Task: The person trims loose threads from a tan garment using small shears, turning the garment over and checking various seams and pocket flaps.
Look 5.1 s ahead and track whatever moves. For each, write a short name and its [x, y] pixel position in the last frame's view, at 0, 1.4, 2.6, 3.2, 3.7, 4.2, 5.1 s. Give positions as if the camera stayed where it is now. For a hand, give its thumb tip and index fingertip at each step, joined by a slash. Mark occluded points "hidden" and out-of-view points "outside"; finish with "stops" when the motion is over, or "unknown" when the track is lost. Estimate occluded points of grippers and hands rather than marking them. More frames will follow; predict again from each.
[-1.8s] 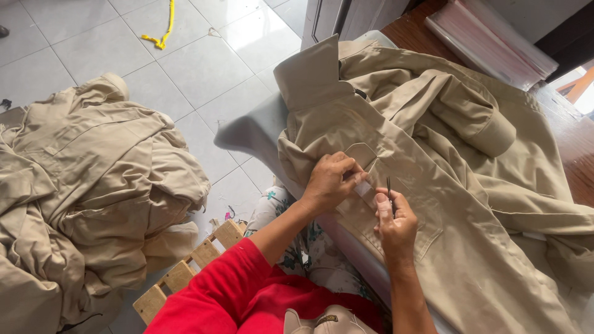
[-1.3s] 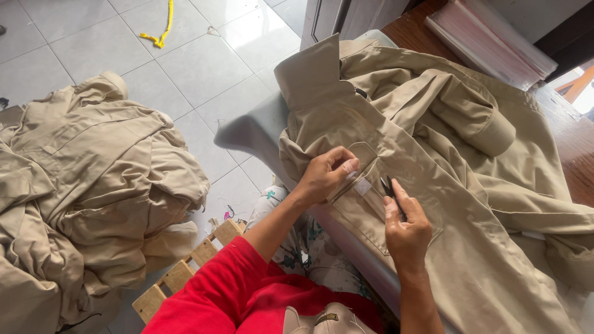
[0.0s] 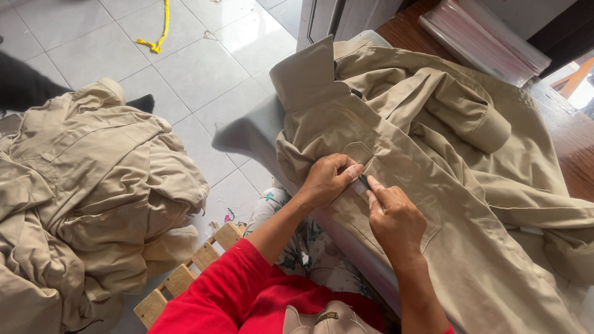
small black thread shears: [367, 185] [387, 198] [372, 184] [376, 189] [366, 183] stops
right hand: [370, 199]/[369, 183] [385, 213]/[392, 196] [374, 198]/[373, 185] [377, 203]/[378, 188] [372, 199]/[371, 187] [374, 197]/[372, 189] [374, 194]/[373, 183]

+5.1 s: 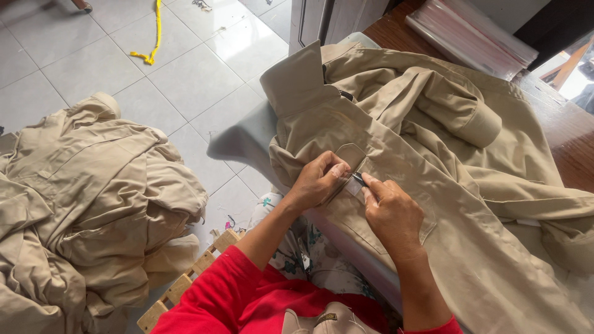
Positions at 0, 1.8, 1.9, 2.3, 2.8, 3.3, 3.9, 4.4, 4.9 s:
tan collared shirt: [420, 170] [425, 175] [426, 173] [417, 166] [411, 167] [414, 167] [413, 166] [411, 164] [414, 159]
small black thread shears: [360, 180] hidden hidden [439, 228] [443, 227] [446, 228] [445, 227] [348, 237] [345, 201]
left hand: [345, 170]/[347, 173] [330, 199]/[335, 191] [332, 201]/[344, 198] [320, 186]/[325, 194] [325, 188]/[327, 190] [330, 193]/[331, 191] [327, 192]/[327, 195] [323, 191]/[322, 197] [327, 189]/[326, 192]

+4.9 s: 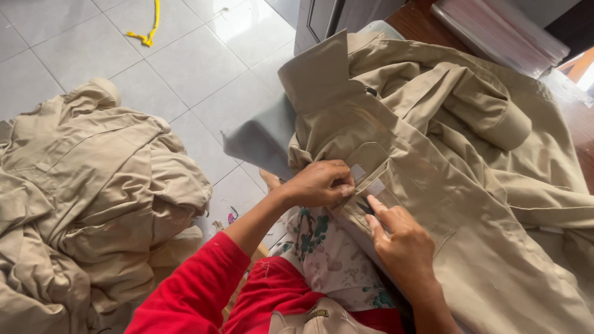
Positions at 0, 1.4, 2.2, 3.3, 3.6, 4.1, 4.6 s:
tan collared shirt: [444, 167] [455, 167] [454, 160] [455, 165] [458, 167] [458, 167] [439, 153]
small black thread shears: [368, 209] [411, 237] [406, 151] [390, 174] [378, 175] [366, 167] [415, 195]
left hand: [349, 196]/[347, 198] [319, 232]/[304, 238] [358, 167]/[366, 158] [361, 163]/[357, 165] [362, 163]/[358, 166] [363, 163]/[359, 166] [380, 220]/[366, 229]
right hand: [371, 226]/[369, 203] [408, 249]/[404, 227] [410, 160]/[405, 148] [381, 184]/[378, 168] [379, 187]/[376, 172] [374, 184]/[369, 173] [421, 208]/[416, 189]

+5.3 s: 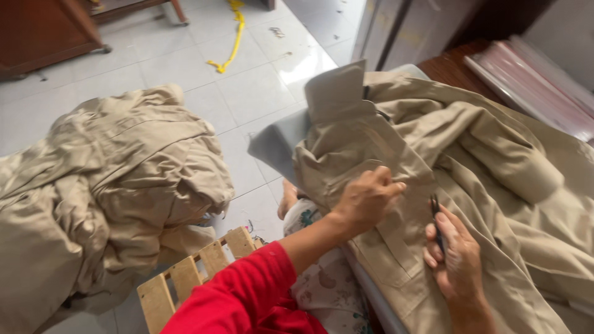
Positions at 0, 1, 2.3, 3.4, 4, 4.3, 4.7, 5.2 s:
tan collared shirt: [455, 193] [417, 167] [456, 197] [452, 193] stops
small black thread shears: [437, 221] [438, 195] [415, 198] [407, 201] [404, 199] [403, 195] [425, 249] outside
left hand: [394, 198]/[397, 195] [391, 197]/[392, 185] [386, 200]/[397, 181] [382, 197]/[384, 176] [382, 199]/[384, 178] [383, 199]/[385, 180] [378, 214]/[376, 188] [374, 212]/[369, 195]
right hand: [440, 222]/[434, 209] [425, 198]/[421, 195] [403, 196]/[402, 191] [401, 207]/[413, 217] [400, 205]/[412, 214] [398, 202]/[410, 213] [402, 247]/[405, 249] outside

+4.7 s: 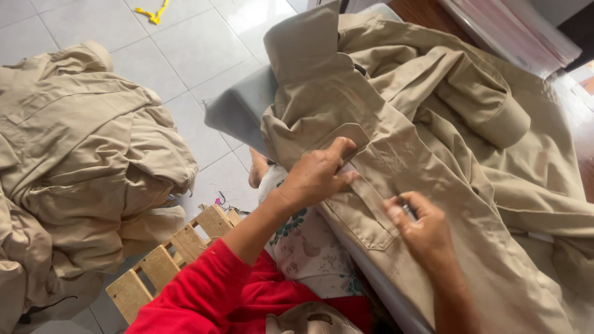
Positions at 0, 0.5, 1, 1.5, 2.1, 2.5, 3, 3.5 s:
tan collared shirt: [432, 153] [432, 153] [433, 156] [430, 154] [431, 154] [434, 154] [431, 180] [441, 178]
small black thread shears: [407, 210] [398, 328] [411, 263] [429, 246] [392, 257] [386, 252] [551, 332] [586, 315]
left hand: [359, 181]/[354, 153] [353, 179]/[347, 161] [352, 177]/[346, 160] [383, 253]/[389, 243] [384, 241]/[378, 239] [384, 241]/[377, 240] [374, 213]/[377, 212] [425, 169]/[444, 165]
right hand: [384, 211]/[386, 212] [377, 324]/[378, 333] [389, 269]/[392, 266] [409, 254]/[408, 259] [400, 276]/[398, 254] [396, 272]/[392, 251] [526, 319]/[522, 309] [564, 309]/[564, 303]

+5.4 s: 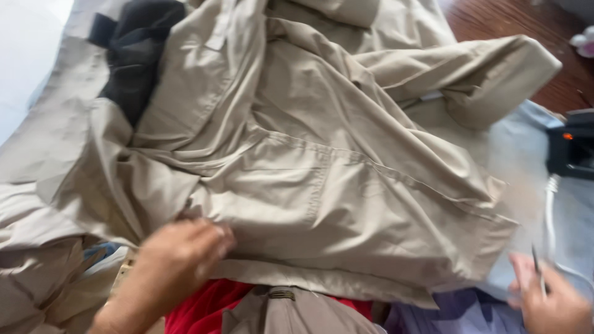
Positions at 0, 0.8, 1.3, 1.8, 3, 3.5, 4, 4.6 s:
tan collared shirt: [297, 148] [330, 127] [334, 123] [334, 123] [289, 102] [286, 101] [318, 89] [317, 102]
small black thread shears: [539, 274] hidden hidden hidden hidden hidden [399, 142] [400, 152]
left hand: [227, 248]/[219, 250] outside [254, 87]/[233, 44] [263, 102]/[257, 64] [58, 167]/[60, 172] [103, 176]/[106, 178] [219, 47]/[183, 19] outside

